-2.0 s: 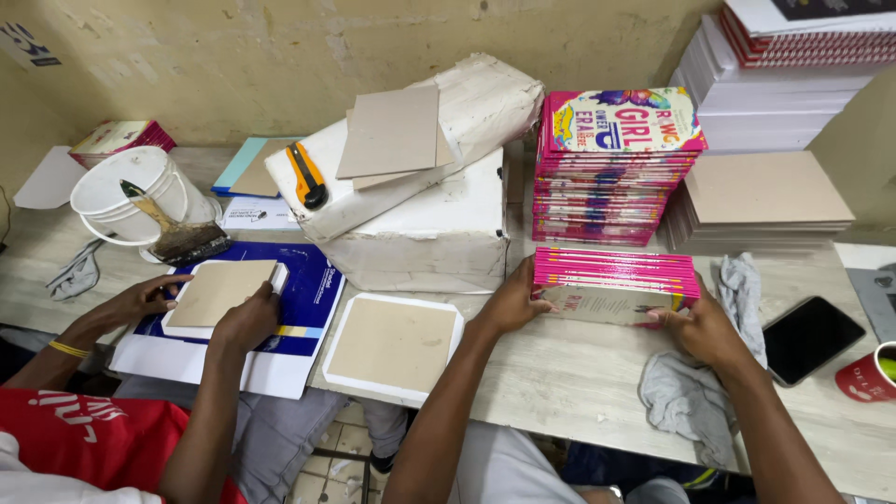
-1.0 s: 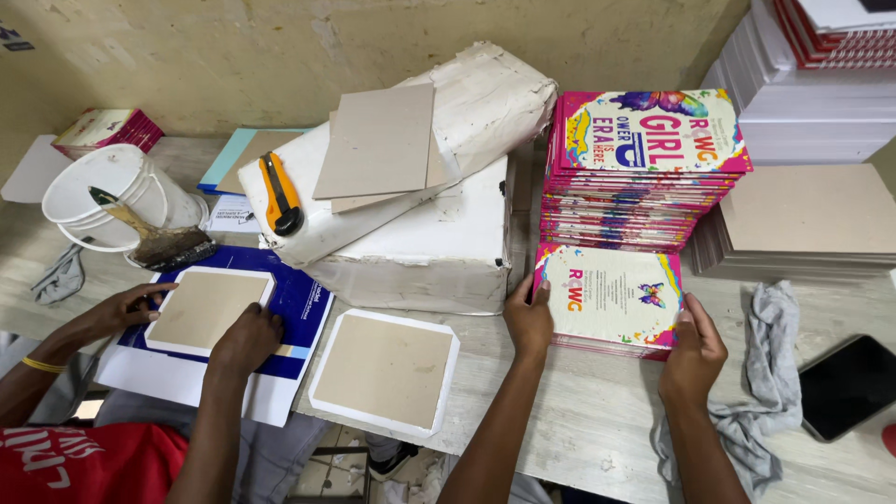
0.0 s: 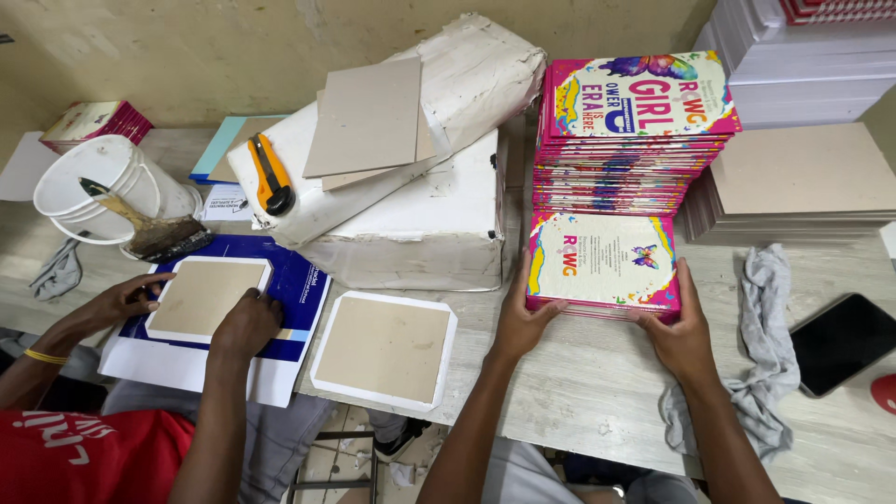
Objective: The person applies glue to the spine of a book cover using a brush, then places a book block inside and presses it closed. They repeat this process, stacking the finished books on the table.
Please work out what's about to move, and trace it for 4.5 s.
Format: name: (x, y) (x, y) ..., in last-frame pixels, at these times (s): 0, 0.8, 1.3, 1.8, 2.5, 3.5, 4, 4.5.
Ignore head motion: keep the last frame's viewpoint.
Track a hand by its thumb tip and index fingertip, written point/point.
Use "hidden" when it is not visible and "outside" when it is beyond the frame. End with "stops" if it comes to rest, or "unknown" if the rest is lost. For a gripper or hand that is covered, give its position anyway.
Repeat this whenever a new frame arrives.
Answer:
cover board with paper flaps: (385, 350) (385, 350) (385, 350) (386, 348) (532, 408) (591, 406) (593, 417) (592, 417)
grey wiping rag: (753, 367) (753, 367) (753, 367) (753, 367) (753, 367) (753, 367) (753, 367) (723, 300)
left hand: (567, 293)/(529, 247) (569, 303)/(524, 250) (533, 349)/(502, 315) (393, 370)/(346, 406) (500, 446)/(483, 414) (560, 351)/(557, 334) (614, 393)/(614, 356) (591, 397)/(606, 368)
right hand: (628, 306)/(683, 260) (625, 305)/(684, 265) (675, 305)/(714, 290) (628, 411)/(642, 383) (573, 392)/(556, 352) (635, 392)/(642, 359) (668, 424)/(667, 402) (640, 352)/(632, 348)

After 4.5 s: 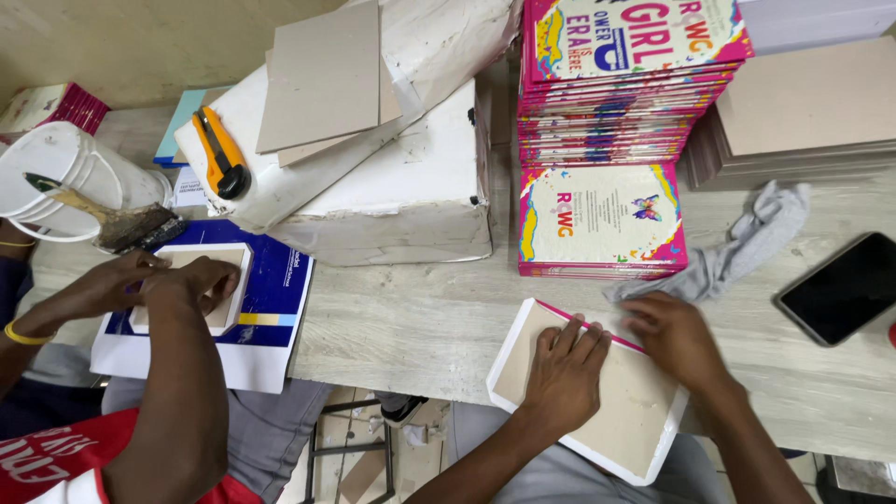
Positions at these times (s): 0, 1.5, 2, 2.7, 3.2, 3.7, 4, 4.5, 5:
cover board with paper flaps: (591, 391) (587, 391) (579, 389) (597, 403) (587, 394) (605, 418) (622, 421) (616, 377) (623, 389)
grey wiping rag: (725, 258) (712, 282) (693, 259) (760, 305) (743, 281) stops
left hand: (588, 371)/(604, 340) (584, 364)/(581, 313) (578, 357)/(559, 338) (533, 405)/(535, 389) (554, 420)/(550, 402) (564, 393)/(594, 377) (592, 363)/(587, 351) (580, 322)/(566, 305) (615, 363)/(615, 322)
right hand: (639, 318)/(630, 315) (695, 381)/(683, 386) (557, 310)/(557, 321) (716, 371)/(712, 379) (657, 358)/(657, 346) (626, 400)/(631, 358) (649, 378)/(636, 349) (657, 362)/(671, 329) (648, 375)/(669, 340)

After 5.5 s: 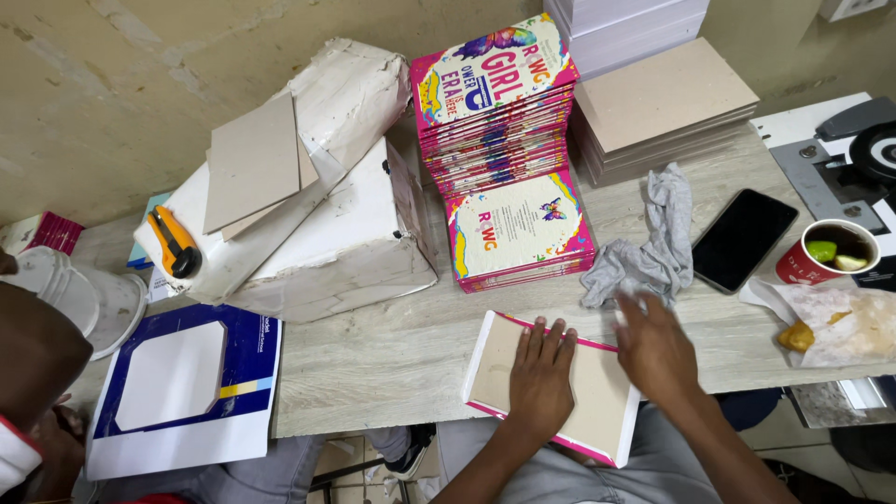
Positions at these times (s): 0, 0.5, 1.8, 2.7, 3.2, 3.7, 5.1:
grey wiping rag: (650, 252) (657, 272) (619, 240) (627, 259) (676, 261) (639, 287) (639, 287)
left hand: (561, 374)/(572, 334) (558, 371)/(565, 347) (520, 350)/(517, 326) (526, 345)/(516, 342) (469, 378)/(487, 392) (557, 425)/(562, 437) (439, 418)/(487, 405)
right hand: (610, 333)/(608, 303) (628, 354)/(625, 368) (535, 330)/(534, 335) (603, 345)/(598, 358) (662, 333)/(655, 323) (626, 446)/(632, 439) (657, 375)/(634, 412)

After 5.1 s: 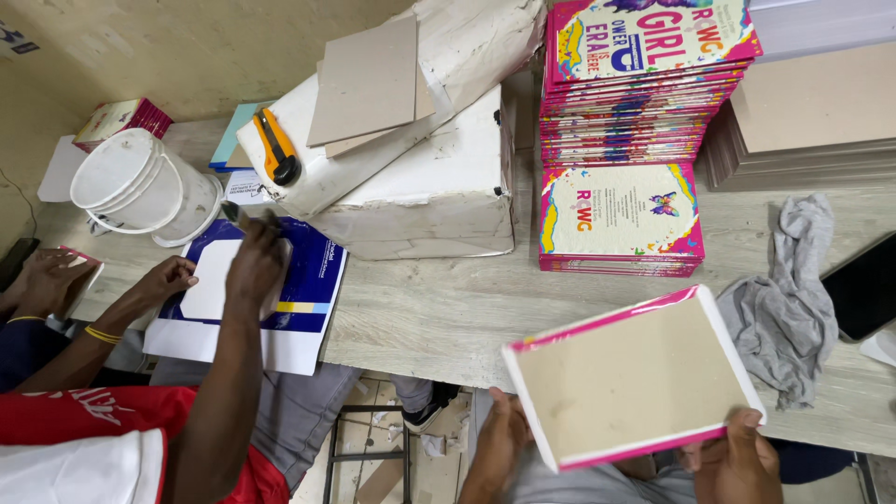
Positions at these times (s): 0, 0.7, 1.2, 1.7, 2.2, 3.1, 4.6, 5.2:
cover board with paper flaps: (633, 378) (619, 405) (631, 433) (640, 425) (643, 444) (663, 404) (575, 441) (577, 386)
left hand: (494, 389)/(541, 389) (530, 347)/(559, 346) (633, 379)/(628, 392) (614, 390)/(621, 395) (624, 380)/(625, 398) (560, 387)/(577, 379) (602, 386)/(608, 396) (531, 313)/(540, 324)
right hand: (750, 409)/(705, 439) (684, 361)/(659, 388) (633, 395)/(628, 404) (623, 400)/(642, 413) (632, 400)/(651, 420) (752, 342)/(735, 350) (621, 424)/(602, 381) (689, 362)/(664, 376)

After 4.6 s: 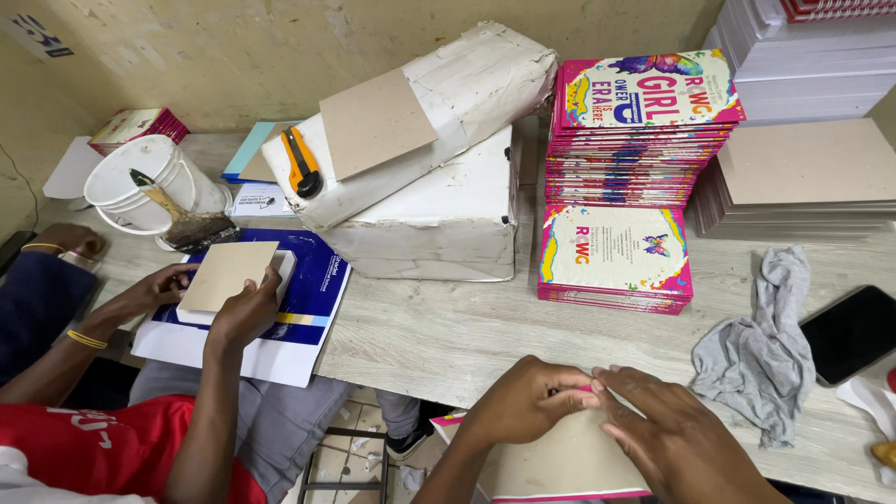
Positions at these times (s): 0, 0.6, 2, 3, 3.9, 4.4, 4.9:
cover board with paper flaps: (567, 448) (570, 399) (585, 402) (525, 389) (526, 382) (530, 394) (534, 410)
grey wiping rag: (760, 350) (760, 350) (760, 350) (686, 289) (725, 324) stops
left hand: (595, 394)/(600, 406) (531, 327)/(538, 338) (563, 354)/(580, 321) (543, 367)/(571, 357) (543, 364)/(560, 345) (544, 350)/(550, 330) (571, 351)/(559, 354)
right hand: (611, 436)/(594, 393) (675, 380)/(652, 394) (597, 375)/(629, 344) (596, 369)/(589, 374) (648, 462)/(650, 457) (600, 426)/(610, 403) (602, 436)/(583, 461)

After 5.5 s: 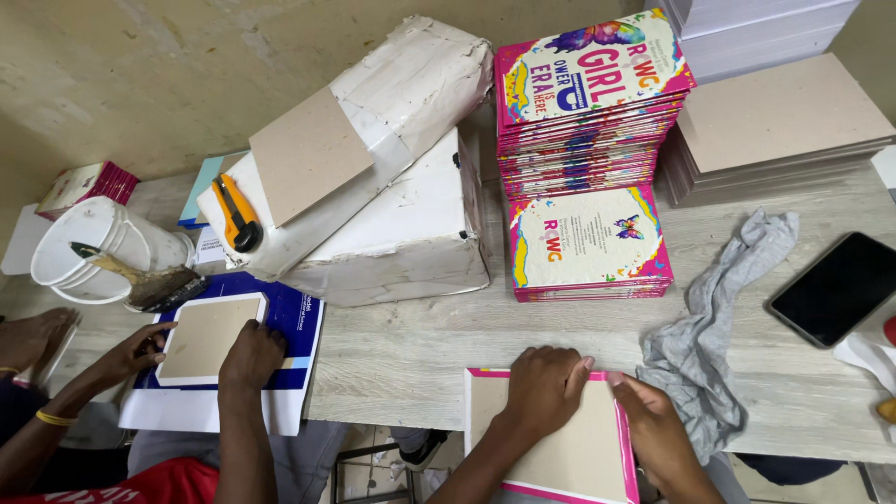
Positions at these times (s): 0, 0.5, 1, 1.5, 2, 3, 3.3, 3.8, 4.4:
cover board with paper flaps: (550, 437) (590, 348) (575, 395) (635, 443) (646, 482) (662, 480) (644, 465) (616, 476) outside
left hand: (587, 361)/(571, 375) (627, 470)/(623, 487) (529, 401)/(535, 405) (539, 423)/(575, 390) (621, 418)/(625, 422) (565, 403)/(624, 412) (558, 426)/(582, 418) (605, 446)/(606, 448) (609, 452)/(604, 471)
right hand: (614, 376)/(590, 380) (686, 370)/(664, 397) (684, 424)/(662, 415) (653, 381)/(653, 411) (635, 426)/(645, 445) (691, 413)/(688, 450) (723, 382)/(716, 436) (616, 448)/(598, 426) (613, 446)/(625, 452)

